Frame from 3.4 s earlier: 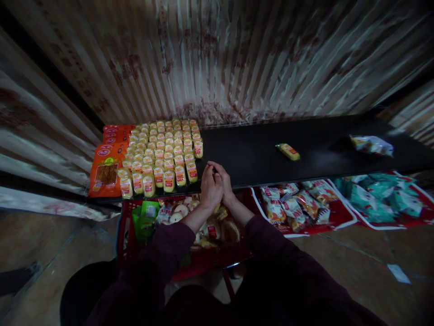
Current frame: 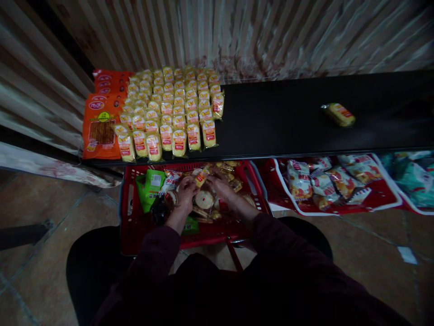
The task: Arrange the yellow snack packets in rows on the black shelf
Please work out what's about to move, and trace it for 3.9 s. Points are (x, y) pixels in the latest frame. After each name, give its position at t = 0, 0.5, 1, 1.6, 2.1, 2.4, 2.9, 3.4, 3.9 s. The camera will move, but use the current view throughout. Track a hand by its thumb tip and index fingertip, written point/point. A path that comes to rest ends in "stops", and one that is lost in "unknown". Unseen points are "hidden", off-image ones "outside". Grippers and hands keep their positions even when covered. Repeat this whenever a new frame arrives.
left hand: (195, 183)/(191, 179) (203, 187)/(199, 180) (209, 189)/(202, 182) (208, 188)/(201, 177) (207, 187)/(204, 179) (207, 188)/(204, 179) (205, 188)/(204, 181) (204, 184)/(203, 180) (206, 184)/(204, 181)
right hand: (207, 176)/(207, 169) (206, 184)/(205, 172) (211, 191)/(210, 180) (211, 189)/(211, 177) unknown

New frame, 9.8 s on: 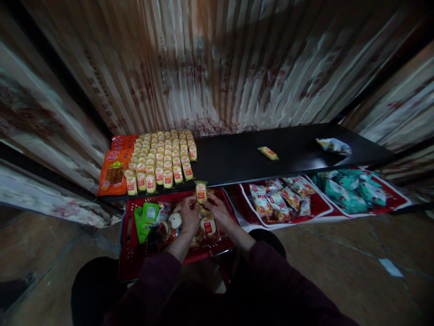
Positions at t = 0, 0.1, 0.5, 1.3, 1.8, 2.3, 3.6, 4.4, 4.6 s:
yellow snack packet with red label: (201, 192) (202, 190) (206, 180) (203, 162) (200, 158) (197, 156) stops
left hand: (196, 204)/(196, 200) (196, 203)/(197, 198) (202, 196)/(204, 188) (203, 180)/(203, 167) (203, 175)/(200, 161) (202, 173)/(199, 159) (201, 173)/(199, 161) stops

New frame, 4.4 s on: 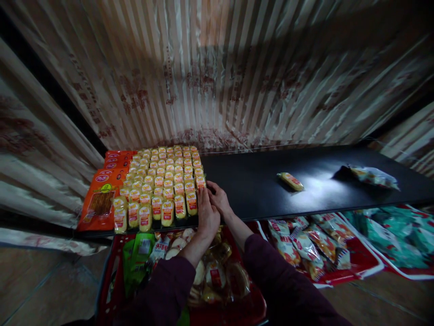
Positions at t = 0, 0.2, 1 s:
left hand: (210, 208)/(206, 188) (211, 209)/(208, 190) (206, 290)/(211, 262)
right hand: (206, 189)/(205, 183) (208, 191)/(207, 184) (208, 267)/(198, 259)

